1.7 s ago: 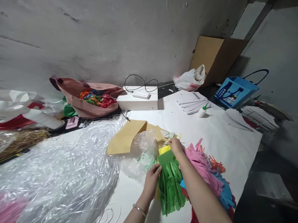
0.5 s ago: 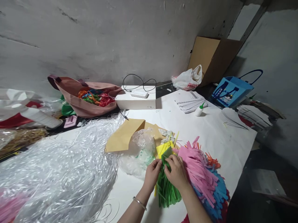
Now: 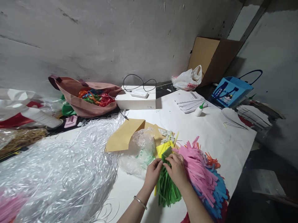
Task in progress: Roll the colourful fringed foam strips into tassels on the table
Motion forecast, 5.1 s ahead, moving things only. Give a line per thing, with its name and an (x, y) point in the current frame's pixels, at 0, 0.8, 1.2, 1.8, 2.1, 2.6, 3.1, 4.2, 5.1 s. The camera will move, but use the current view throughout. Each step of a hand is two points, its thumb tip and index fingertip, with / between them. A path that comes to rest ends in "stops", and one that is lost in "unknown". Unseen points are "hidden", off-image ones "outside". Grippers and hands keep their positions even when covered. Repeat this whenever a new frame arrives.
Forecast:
light green fringed foam strip: (166, 155) (167, 157) (165, 161) (174, 160) (180, 158) (220, 163) outside outside outside
light green fringed foam strip: hidden hidden hidden (174, 161) (180, 160) (224, 168) outside outside outside
left hand: (164, 161)/(165, 161) (163, 160)/(164, 163) (161, 164)/(163, 156) (160, 172)/(163, 171) (152, 164)/(151, 163) (167, 171)/(157, 154) outside outside outside
right hand: (167, 162)/(165, 162) (170, 158)/(169, 159) (171, 156)/(165, 154) (190, 149)/(185, 144) (206, 148)/(201, 143) (243, 167)/(232, 153) unknown

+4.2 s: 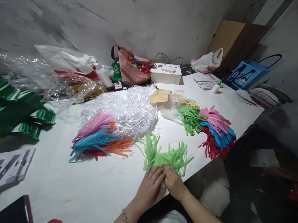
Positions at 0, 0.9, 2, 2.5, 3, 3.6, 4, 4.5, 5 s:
light green fringed foam strip: (162, 160) (164, 156) (169, 154) (168, 154) (167, 154) (164, 153) (165, 151) (163, 154) (164, 151)
light green fringed foam strip: (162, 161) (164, 159) (169, 163) (168, 163) (167, 160) (165, 163) (167, 159) (163, 166) (169, 159)
left hand: (153, 182)/(164, 173) (156, 178)/(167, 173) (162, 159)/(164, 162) (162, 158)/(163, 162) (159, 151)/(160, 153) (153, 161)/(153, 154) (163, 161)/(169, 158) (147, 173)/(147, 172) (164, 160)/(169, 158)
right hand: (165, 176)/(159, 173) (174, 168)/(169, 166) (176, 157)/(178, 149) (173, 159)/(171, 154) (173, 150)/(173, 152) (172, 148)/(173, 150) stops

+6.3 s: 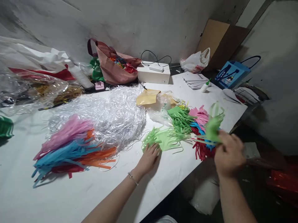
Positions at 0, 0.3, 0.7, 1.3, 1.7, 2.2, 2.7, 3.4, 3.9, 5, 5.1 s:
light green fringed foam strip: (213, 127) (159, 164) (164, 169) (148, 178) (157, 178) (158, 176) (159, 173) (155, 174) stops
left hand: (157, 156)/(161, 151) (157, 193)/(166, 184) (160, 176)/(165, 169) (104, 178)/(111, 168) (159, 202)/(172, 191) (147, 182)/(153, 179) (148, 173)/(147, 177) (147, 174)/(147, 175) (153, 182)/(158, 180) (150, 176)/(154, 176) (151, 177)/(155, 177)
right hand: (218, 142)/(215, 135) (165, 173)/(159, 168) (168, 181)/(161, 175) (164, 183)/(157, 178) (159, 186)/(155, 178) (167, 178)/(164, 177) (169, 167)/(170, 170) (163, 175)/(160, 174) (160, 177)/(159, 178) (159, 173)/(159, 176) (158, 174)/(158, 176)

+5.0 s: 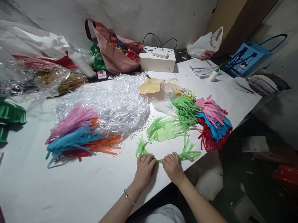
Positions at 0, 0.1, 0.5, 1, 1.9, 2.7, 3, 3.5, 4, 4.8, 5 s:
light green fringed foam strip: (160, 161) (160, 161) (160, 162) (163, 160) (169, 156) hidden hidden hidden hidden (172, 136) (172, 143)
left hand: (154, 163)/(158, 163) (154, 164)/(159, 164) (154, 163)/(155, 164) (153, 160)/(156, 161) (174, 151)/(171, 153) unknown
right hand: (163, 161)/(162, 164) (162, 162)/(162, 163) (165, 161)/(165, 162) (170, 157)/(169, 159) (178, 148)/(171, 148) (179, 121)/(176, 124) unknown

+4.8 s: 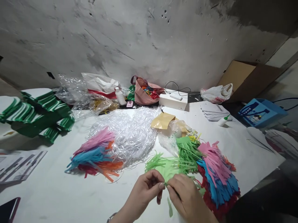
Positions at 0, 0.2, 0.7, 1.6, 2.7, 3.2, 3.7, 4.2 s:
light green fringed foam strip: (166, 185) (164, 194) (159, 215) outside (130, 204) (97, 144) stops
light green fringed foam strip: (166, 168) (166, 168) (166, 168) (166, 168) (166, 168) (166, 168) (166, 152) (165, 182)
left hand: (165, 183)/(161, 184) (162, 195)/(159, 197) outside outside (104, 218)/(105, 221) unknown
right hand: (170, 186)/(168, 192) (167, 199)/(165, 208) outside outside unknown

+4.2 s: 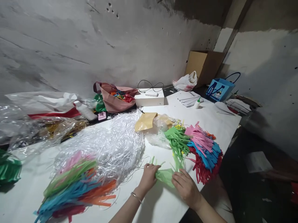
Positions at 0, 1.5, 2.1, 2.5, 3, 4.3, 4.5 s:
light green fringed foam strip: (166, 176) (168, 205) (171, 196) (169, 191) stops
left hand: (154, 177)/(161, 168) outside/(179, 217) (163, 197)/(161, 202) (160, 191)/(160, 191) (160, 189)/(160, 193) (160, 192)/(160, 196) (160, 189)/(159, 193)
right hand: (178, 182)/(171, 181) (173, 217)/(166, 208) (177, 193)/(178, 200) (175, 186)/(176, 191) (172, 196)/(170, 193) (179, 189)/(178, 192) (178, 186)/(178, 189)

